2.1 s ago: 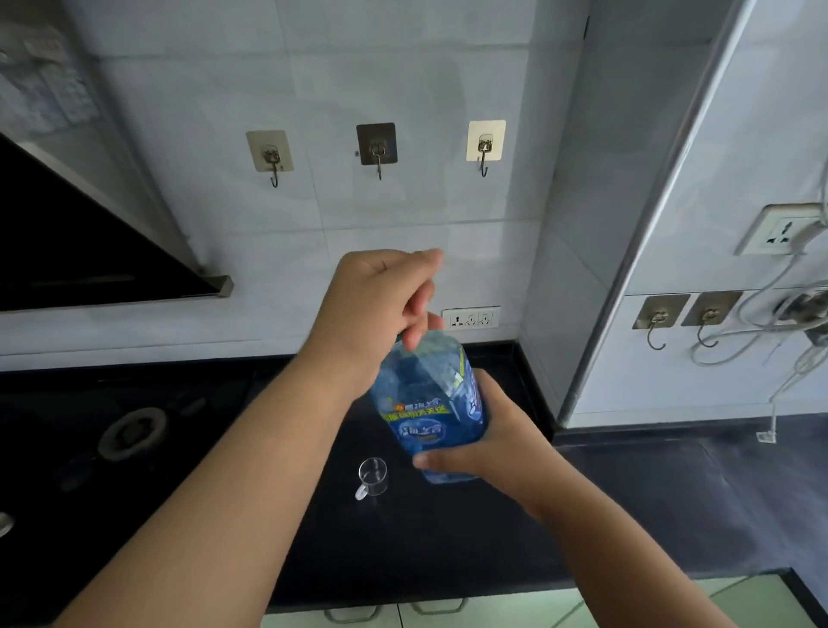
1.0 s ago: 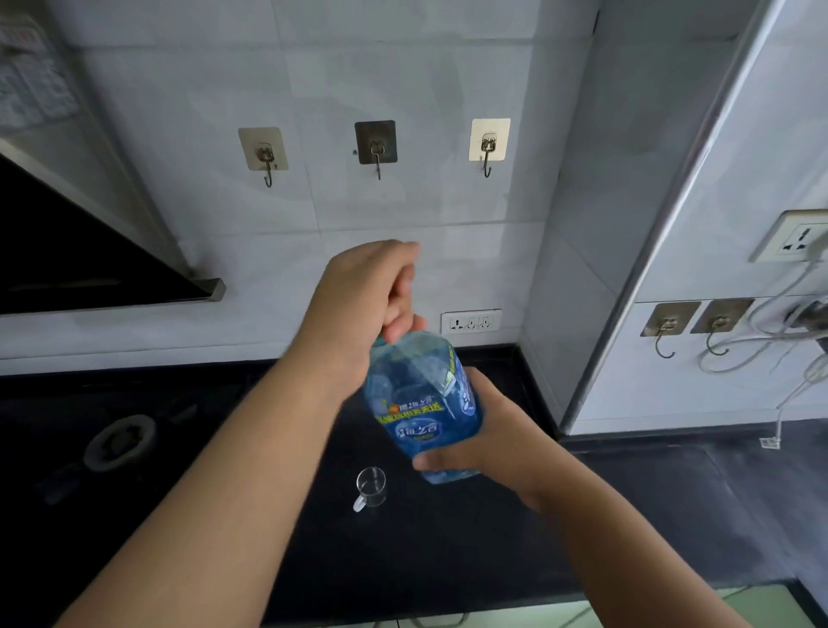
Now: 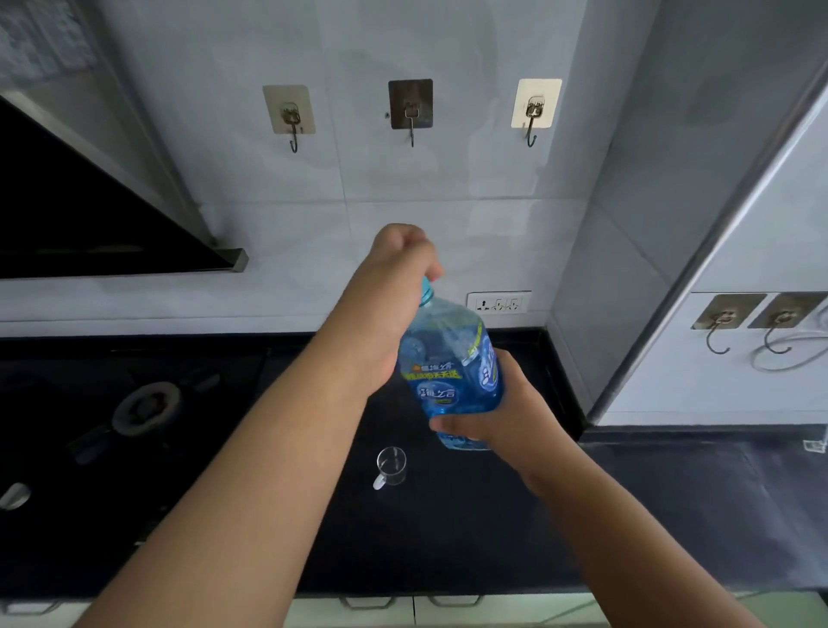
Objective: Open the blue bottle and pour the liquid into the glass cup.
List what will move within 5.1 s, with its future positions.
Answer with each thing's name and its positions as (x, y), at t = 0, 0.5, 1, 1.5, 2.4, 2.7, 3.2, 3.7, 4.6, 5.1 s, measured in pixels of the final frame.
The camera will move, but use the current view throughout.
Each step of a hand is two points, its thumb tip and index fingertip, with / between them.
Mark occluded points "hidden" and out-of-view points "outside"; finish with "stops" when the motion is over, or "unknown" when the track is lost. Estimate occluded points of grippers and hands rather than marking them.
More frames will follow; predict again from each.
blue plastic bottle: (452, 369) (446, 378) (442, 399) (450, 430) (453, 453) (451, 453) (491, 401) (516, 328) (537, 291) (537, 291)
light blue bottle cap: (424, 287) (399, 333) (383, 363) (370, 386) (358, 476) stops
small glass cup with handle: (391, 465) (391, 465) (391, 465) (391, 465) (391, 465) (391, 465) (415, 416) (432, 353) (418, 359) (417, 363)
left hand: (434, 259)/(436, 255) (437, 272)/(389, 305) (419, 304)/(385, 325) (373, 359)/(386, 373) (360, 484)/(362, 459) (385, 479)/(383, 490) (398, 429)/(409, 445) (407, 357)/(409, 395) (387, 360)/(392, 408) (388, 360)/(393, 407)
right hand: (431, 432)/(464, 361) (426, 432)/(465, 363) (425, 451)/(463, 387) (439, 471)/(474, 427) (430, 484)/(485, 434) (434, 479)/(467, 440) (478, 428)/(515, 378) (517, 366)/(523, 281) (541, 331)/(509, 263) (540, 325)/(501, 267)

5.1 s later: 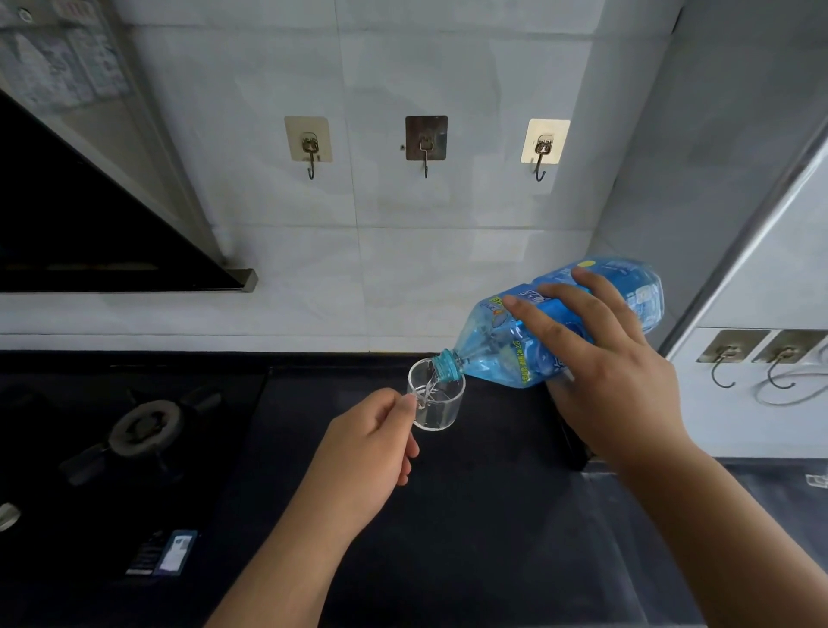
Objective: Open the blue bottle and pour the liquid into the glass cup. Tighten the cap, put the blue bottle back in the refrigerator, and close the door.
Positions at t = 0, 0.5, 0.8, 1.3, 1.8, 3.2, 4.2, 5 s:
blue plastic bottle: (554, 325) (557, 322) (557, 319) (556, 325) (534, 382) (473, 499) stops
light blue bottle cap: (356, 506) (356, 506) (356, 506) (356, 506) (356, 506) (356, 506) (391, 458) (507, 451)
small glass cup with handle: (436, 394) (437, 395) (437, 396) (439, 393) (429, 407) (414, 496) stops
left hand: (407, 390)/(412, 437) (407, 394)/(414, 440) (408, 393)/(415, 439) (409, 391)/(412, 436) (404, 418)/(415, 442) (400, 515)/(389, 511) (395, 467)/(396, 448) (451, 516)/(474, 439)
right hand: (555, 358)/(520, 301) (560, 357)/(521, 302) (560, 354)/(517, 304) (564, 362)/(524, 299) (523, 418)/(558, 351) (465, 531)/(494, 482) (491, 523)/(511, 454) (501, 461)/(505, 439)

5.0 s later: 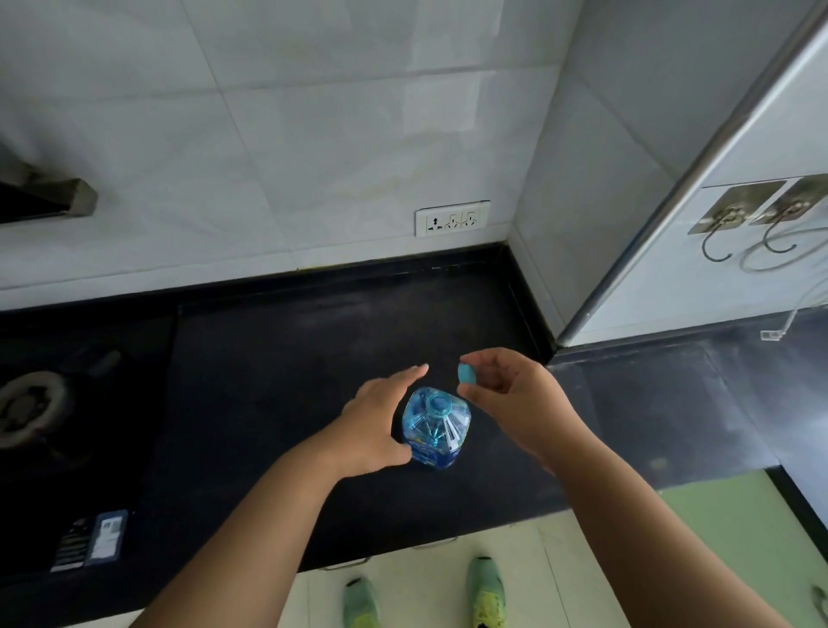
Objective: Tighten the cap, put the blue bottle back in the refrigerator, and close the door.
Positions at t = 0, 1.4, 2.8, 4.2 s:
blue plastic bottle: (435, 426) (334, 260) outside (273, 447)
light blue bottle cap: (466, 374) (532, 95) hidden (306, 237)
left hand: (410, 454)/(427, 365) (407, 353)/(330, 75) outside/(30, 437) (274, 506)/(173, 285)
right hand: (461, 389)/(463, 362) outside/(578, 176) (233, 356)/(415, 486) (291, 538)/(311, 361)

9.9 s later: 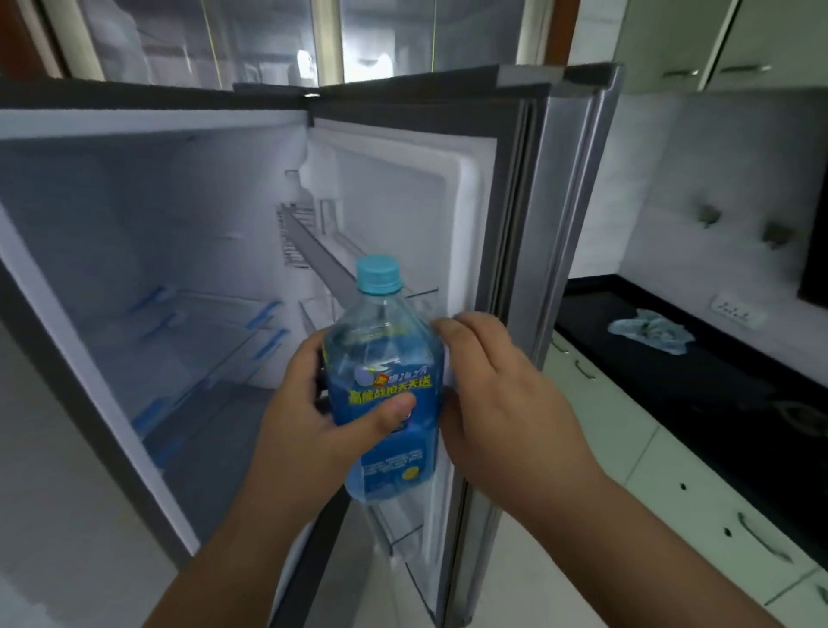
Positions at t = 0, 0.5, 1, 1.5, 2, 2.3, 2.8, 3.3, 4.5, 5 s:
blue plastic bottle: (384, 395) (444, 353) (548, 294) (524, 265) (269, 303) (143, 326) (29, 327) (29, 334) stops
light blue bottle cap: (379, 273) (464, 240) (574, 205) (536, 188) (252, 234) (111, 265) outside outside stops
grey upper refrigerator door: (446, 298) (442, 302) (421, 293) (431, 282) (431, 282) (431, 282) (431, 282) (431, 282) (431, 282) (393, 285)
left hand: (410, 411)/(367, 345) (472, 350)/(425, 305) (572, 284)/(529, 257) (545, 257)/(495, 235) (285, 307)/(233, 290) (153, 336)/(94, 317) (64, 337)/(10, 338) (39, 327)/outside (515, 252)/(509, 205) (545, 237)/(515, 224)
right hand: (434, 402)/(432, 327) (491, 310)/(489, 260) (578, 270)/(571, 252) (539, 272)/(540, 226) (282, 316)/(273, 286) (163, 337)/(150, 307) (67, 336)/(39, 315) (60, 325)/(44, 305) (529, 281)/(527, 257) (614, 288)/(611, 257)

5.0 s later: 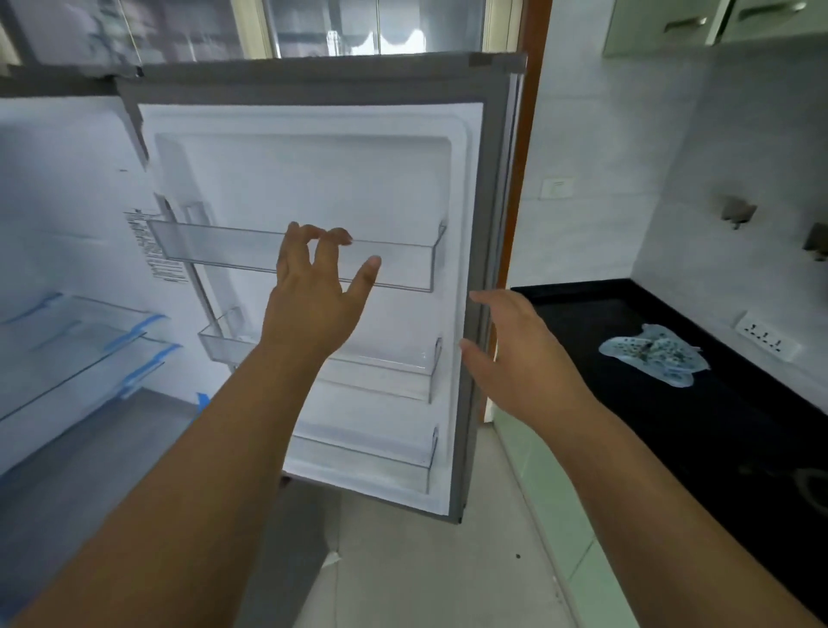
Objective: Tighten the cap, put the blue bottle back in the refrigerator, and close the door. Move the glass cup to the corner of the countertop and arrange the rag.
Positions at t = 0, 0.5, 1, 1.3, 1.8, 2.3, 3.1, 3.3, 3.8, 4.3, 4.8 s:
grey upper refrigerator door: (330, 291) (316, 330) (192, 376) (177, 360) (165, 347) (199, 428) (199, 428) (199, 428) hidden hidden hidden
left hand: (371, 264)/(346, 243) (170, 350)/(152, 298) outside outside outside outside (366, 473)/(379, 454) (448, 438)/(458, 426) (598, 398)/(609, 391) outside outside
right hand: (462, 340)/(473, 292) (345, 358)/(406, 272) outside outside outside outside (465, 480)/(474, 464) (537, 448)/(540, 438) (651, 414)/(652, 407) outside unknown

